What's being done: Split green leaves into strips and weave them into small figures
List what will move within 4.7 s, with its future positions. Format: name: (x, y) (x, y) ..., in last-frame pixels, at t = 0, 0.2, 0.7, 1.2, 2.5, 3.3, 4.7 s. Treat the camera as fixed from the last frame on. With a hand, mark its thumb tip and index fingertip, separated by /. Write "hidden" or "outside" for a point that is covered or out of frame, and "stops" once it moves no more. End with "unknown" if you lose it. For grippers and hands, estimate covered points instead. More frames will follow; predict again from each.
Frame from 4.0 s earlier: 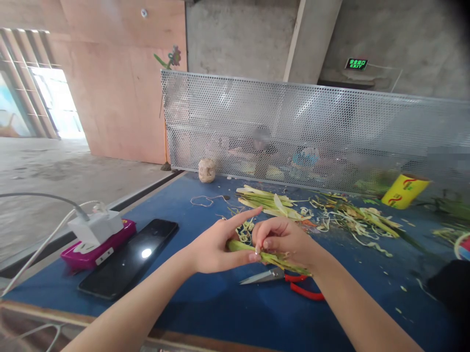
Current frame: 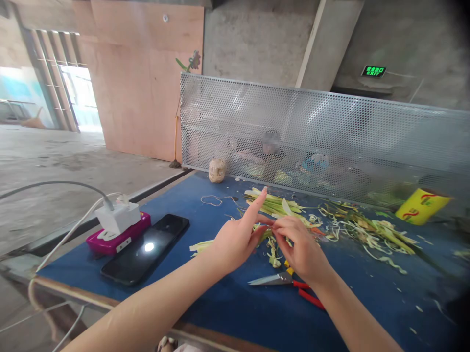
partly woven green leaf strips: (264, 233) (265, 234) (266, 236) (267, 235) (267, 235) (266, 242) (269, 245)
left hand: (264, 231)/(264, 192) (264, 230)/(262, 191) (263, 231)/(260, 189) (262, 232)/(256, 188) (257, 232)/(261, 194) (260, 241)/(273, 210) (264, 242)/(283, 220)
right hand: (278, 235)/(273, 237) (277, 233)/(272, 235) (277, 233)/(273, 231) (278, 234)/(273, 233) (279, 235)/(276, 232) (275, 239)/(273, 245) (279, 248)/(271, 255)

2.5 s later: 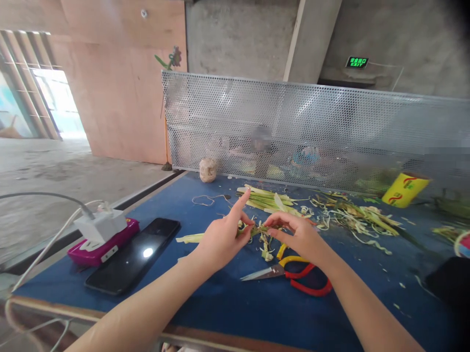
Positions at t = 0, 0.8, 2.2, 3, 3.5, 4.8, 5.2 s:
partly woven green leaf strips: (256, 231) (256, 238) (258, 240) (260, 234) (256, 242) (254, 276) (260, 220)
left hand: (246, 229)/(248, 191) (250, 237)/(261, 205) (254, 238)/(270, 215) (255, 234)/(265, 212) (254, 237)/(265, 216) (259, 240)/(277, 224) (256, 237)/(266, 222)
right hand: (269, 230)/(266, 227) (264, 235)/(262, 241) (268, 243)/(261, 251) (263, 228)/(265, 234) (266, 227)/(258, 222) (271, 279)/(252, 273) (270, 231)/(264, 225)

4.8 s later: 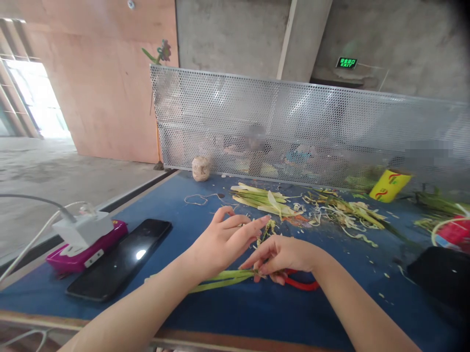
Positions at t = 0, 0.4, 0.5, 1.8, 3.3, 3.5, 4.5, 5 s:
partly woven green leaf strips: (246, 275) (251, 219) (257, 212) (254, 231) (250, 235) (247, 238) (246, 249) (243, 235)
left hand: (250, 238)/(268, 222) (247, 236)/(256, 221) (249, 235)/(254, 214) (250, 227)/(245, 196) (249, 229)/(240, 204) (248, 228)/(239, 199) (246, 239)/(239, 190) (239, 224)/(228, 185)
right hand: (262, 277)/(244, 272) (262, 229)/(256, 223) (263, 221)/(258, 214) (255, 222)/(250, 218) (250, 226)/(252, 232) (249, 230)/(249, 234) (246, 238)/(249, 244) (243, 231)/(239, 224)

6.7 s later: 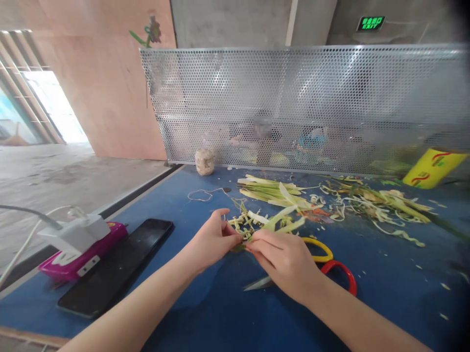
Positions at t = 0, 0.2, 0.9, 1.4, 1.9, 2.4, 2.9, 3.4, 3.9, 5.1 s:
partly woven green leaf strips: (248, 240) (246, 239) (253, 238) (254, 243) (255, 247) (259, 247) (260, 246) (259, 244) (260, 243) (256, 238)
left hand: (245, 237)/(233, 212) (246, 232)/(236, 207) (249, 232)/(250, 194) (250, 235)/(251, 195) (248, 238)/(257, 203) (249, 240)/(262, 202) (250, 240)/(257, 198) (252, 239)/(243, 184) (254, 238)/(233, 181) (259, 231)/(231, 202)
right hand: (253, 247)/(248, 256) (254, 237)/(252, 244) (257, 229)/(256, 230) (257, 235)/(249, 234) (255, 240)/(249, 242) (257, 235)/(252, 240) (258, 234)/(252, 238) (258, 236)/(252, 237) (260, 231)/(256, 234) (259, 229)/(260, 203)

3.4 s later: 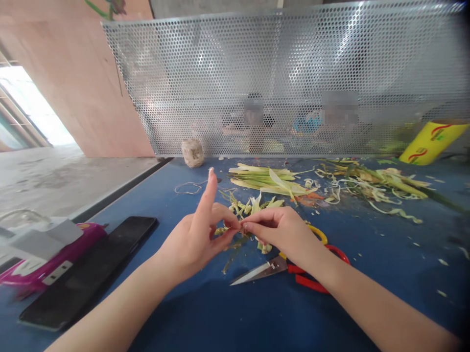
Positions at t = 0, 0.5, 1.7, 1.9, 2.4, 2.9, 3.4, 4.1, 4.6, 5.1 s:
partly woven green leaf strips: (242, 238) (244, 236) (242, 230) (241, 228) (242, 230) (240, 224) (238, 222) (236, 237) (239, 239) (239, 242)
left hand: (235, 232)/(215, 170) (238, 230)/(209, 169) (243, 223)/(216, 194) (241, 222)/(215, 193) (244, 223)/(221, 191) (242, 219)/(214, 184) (237, 217)/(209, 179) (241, 234)/(221, 190) (241, 231)/(222, 179) (243, 237)/(197, 160)
right hand: (243, 228)/(238, 229) (246, 223)/(242, 225) (243, 220)/(245, 192) (246, 216)/(244, 188) (244, 220)/(245, 199) (244, 220)/(248, 202) (241, 224)/(234, 216) (240, 233)/(232, 233) (240, 229)/(239, 223) (239, 229)/(239, 219)

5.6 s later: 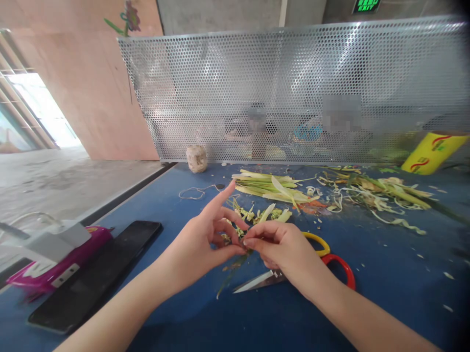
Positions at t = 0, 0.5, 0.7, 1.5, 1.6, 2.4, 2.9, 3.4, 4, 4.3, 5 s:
partly woven green leaf strips: (245, 250) (242, 243) (242, 240) (242, 240) (243, 246) (247, 257) (252, 262) (253, 258) (253, 256) (253, 256) (250, 243)
left hand: (245, 248)/(231, 180) (244, 237)/(228, 182) (243, 235)/(228, 184) (241, 235)/(220, 176) (241, 236)/(223, 177) (236, 247)/(244, 196) (241, 254)/(243, 197) (238, 250)/(242, 196) (238, 249)/(226, 187) (234, 247)/(231, 189) (251, 238)/(222, 200)
right hand: (242, 241)/(247, 243) (248, 239)/(242, 239) (250, 237)/(244, 237) (245, 233)/(239, 232) (244, 235)/(239, 230) (244, 251)/(239, 251) (241, 251)/(245, 256) (245, 239)/(249, 251) (245, 243)/(248, 249) (245, 247)/(248, 252) (250, 230)/(250, 237)

